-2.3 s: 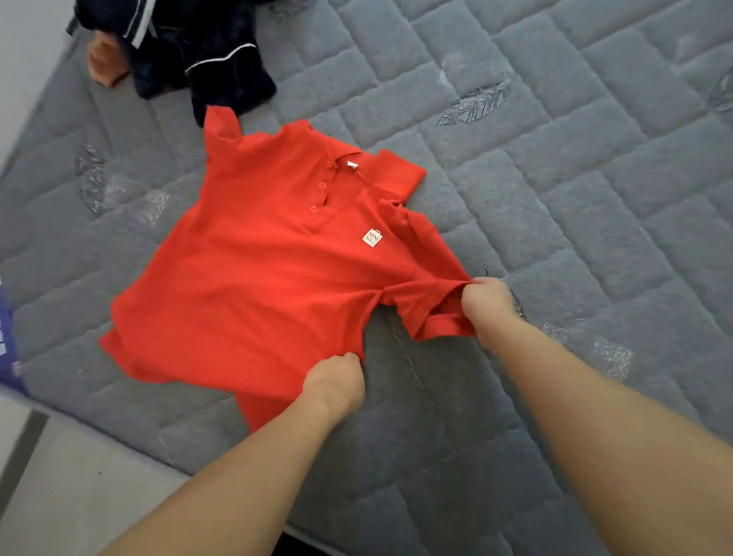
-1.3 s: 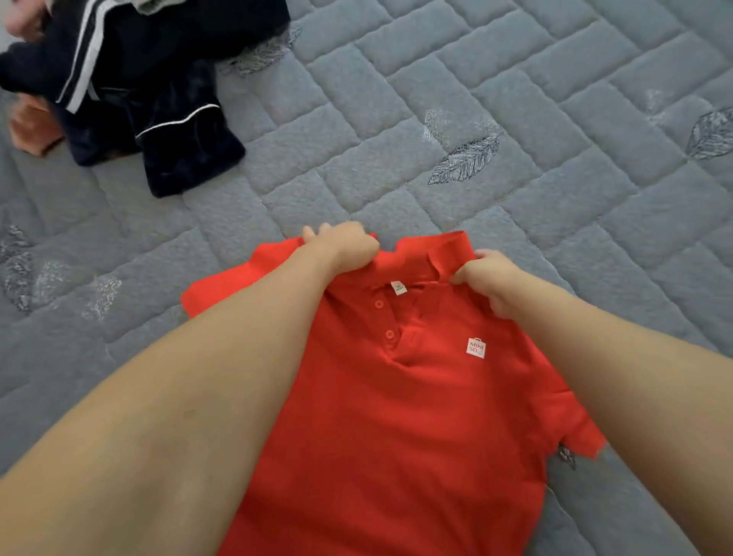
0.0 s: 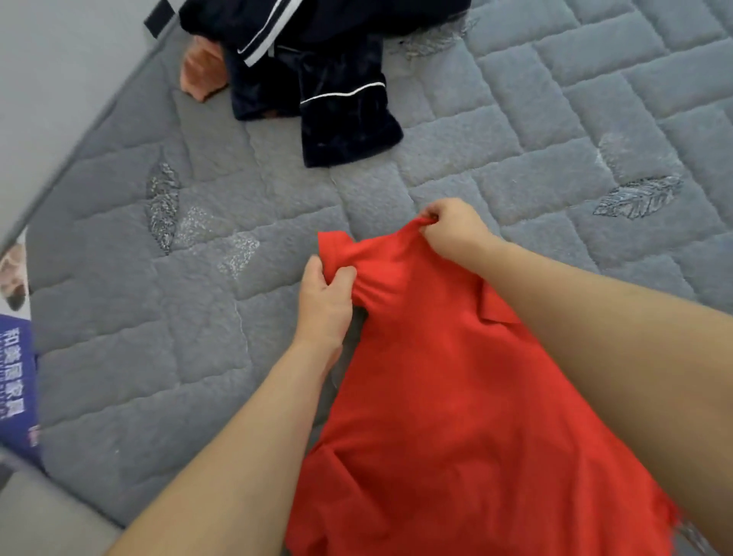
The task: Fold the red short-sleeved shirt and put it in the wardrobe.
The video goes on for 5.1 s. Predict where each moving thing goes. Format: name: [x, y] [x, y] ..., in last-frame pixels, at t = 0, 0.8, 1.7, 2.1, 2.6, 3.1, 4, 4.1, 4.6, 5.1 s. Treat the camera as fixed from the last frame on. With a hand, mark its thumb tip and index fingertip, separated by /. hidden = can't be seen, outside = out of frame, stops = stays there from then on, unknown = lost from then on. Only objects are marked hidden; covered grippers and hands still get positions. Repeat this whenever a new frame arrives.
red short-sleeved polo shirt: [458, 407] [523, 443] [549, 461] [530, 469] [471, 423] [493, 457] [527, 379] [528, 380] [533, 347] [531, 351]
left hand: [349, 269]/[343, 269] [527, 369]/[521, 330] outside/[726, 514] [527, 406]/[533, 406] [357, 492]/[300, 462] outside [445, 302]/[405, 271] [444, 294]/[420, 283] [411, 229]/[397, 237] [405, 285]/[376, 295]
right hand: [431, 229]/[419, 227] [650, 397]/[689, 341] outside [670, 377]/[659, 365] outside outside [647, 383]/[671, 394] [651, 385]/[653, 393] outside/[714, 331] [616, 437]/[595, 427]

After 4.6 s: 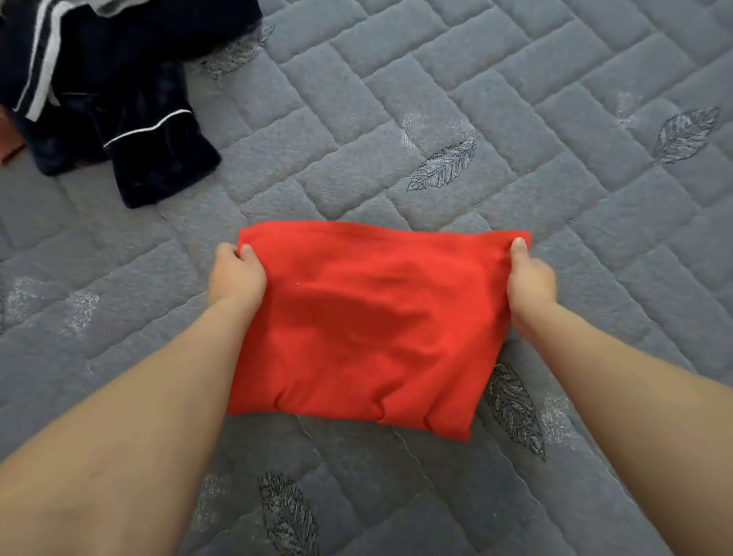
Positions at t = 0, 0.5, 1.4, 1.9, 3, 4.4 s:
red short-sleeved polo shirt: [372, 324] [374, 328] [380, 362] [378, 357] outside [272, 380]
left hand: [240, 246]/[236, 255] [247, 300]/[230, 315] [239, 378]/[225, 381] [245, 380]/[225, 383] outside [177, 389]/[178, 388]
right hand: [522, 240]/[509, 269] [448, 382]/[438, 378] [522, 433]/[511, 436] [526, 433]/[555, 428] outside [267, 274]/[279, 270]

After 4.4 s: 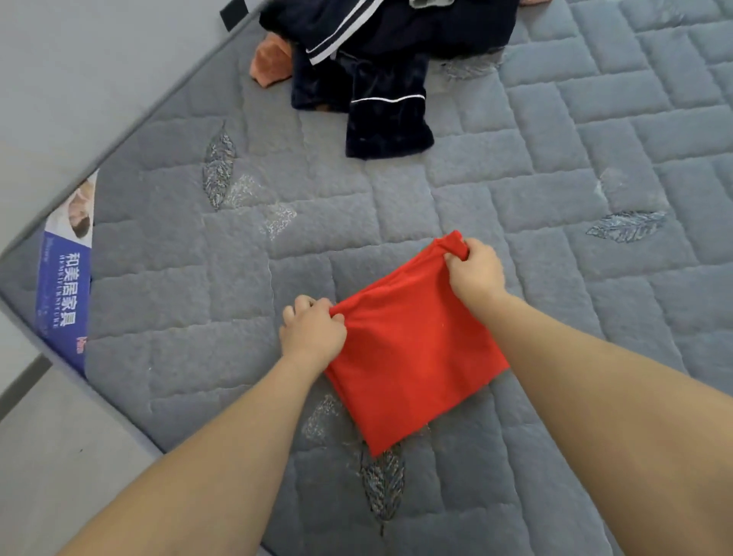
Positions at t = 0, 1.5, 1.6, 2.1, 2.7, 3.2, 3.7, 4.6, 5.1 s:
red short-sleeved polo shirt: [412, 342] [415, 350] [416, 353] [53, 382] hidden hidden hidden hidden hidden
left hand: [337, 313]/[330, 313] [362, 309]/[345, 305] [363, 317]/[350, 324] outside unknown
right hand: [447, 252]/[453, 254] [423, 284]/[414, 243] [425, 289]/[407, 263] [105, 353]/[89, 359] unknown

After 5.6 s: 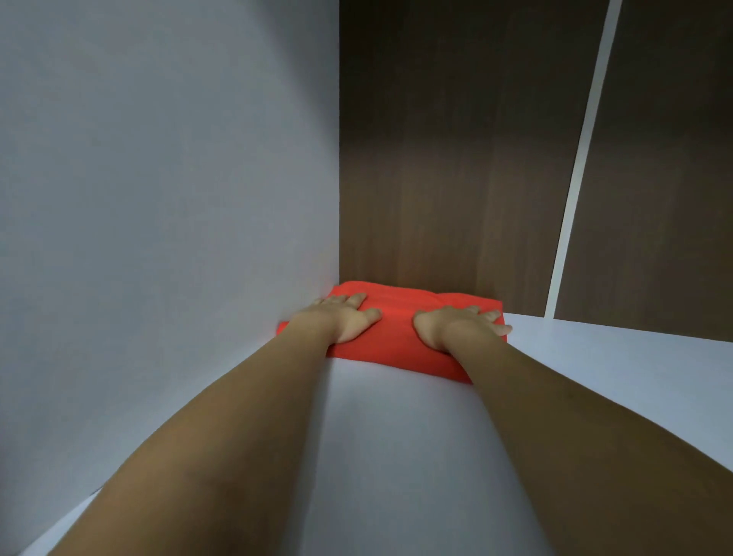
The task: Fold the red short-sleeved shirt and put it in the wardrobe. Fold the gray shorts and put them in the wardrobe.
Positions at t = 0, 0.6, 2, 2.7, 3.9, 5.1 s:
red short-sleeved polo shirt: [396, 328] [395, 324] [385, 421] hidden hidden hidden
left hand: [379, 309]/[361, 291] [380, 309]/[362, 291] outside unknown

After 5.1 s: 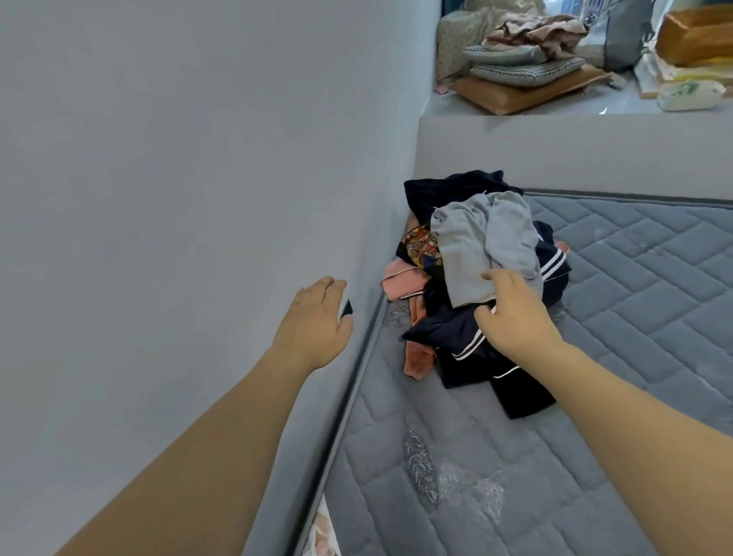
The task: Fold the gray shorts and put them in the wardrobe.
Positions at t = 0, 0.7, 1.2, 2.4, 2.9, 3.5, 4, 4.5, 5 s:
gray shorts: [486, 243] [484, 249] [479, 248] hidden [511, 521] [512, 531] outside outside outside
left hand: [344, 312]/[339, 279] [483, 302]/[485, 276] [478, 304]/[481, 289] unknown
right hand: [484, 308]/[484, 276] [512, 296]/[510, 266] [511, 304]/[506, 292] unknown

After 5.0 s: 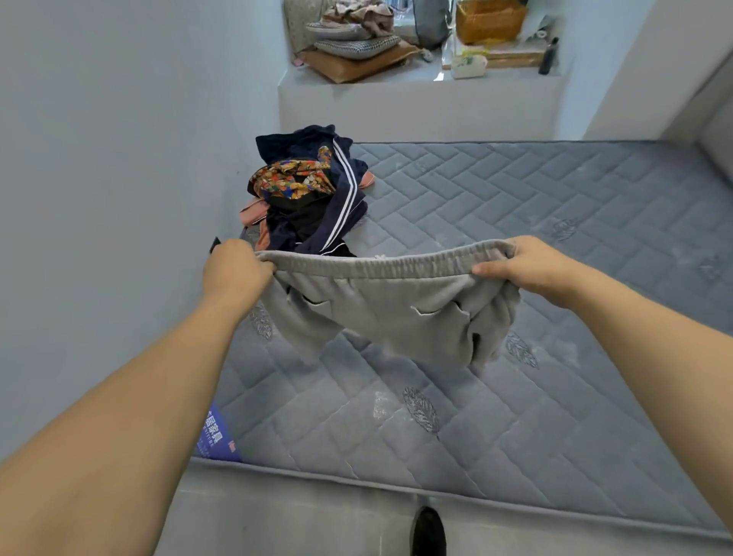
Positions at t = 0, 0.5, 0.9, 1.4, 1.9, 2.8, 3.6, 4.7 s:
gray shorts: [387, 304] [414, 314] [419, 331] [425, 327] [422, 331] [419, 333] [416, 333] [402, 330]
left hand: [261, 264]/[248, 273] [313, 226]/[311, 203] [401, 295]/[394, 277] [473, 323]/[475, 308] [502, 369]/[496, 344] [418, 367]/[418, 369] [338, 341]/[328, 339] [314, 357]/[310, 353]
right hand: [472, 271]/[474, 269] [513, 230]/[516, 215] [485, 307]/[500, 304] [523, 372]/[523, 381] [525, 411]/[527, 411] [469, 385]/[468, 384] [384, 365]/[383, 364] [366, 338]/[372, 340]

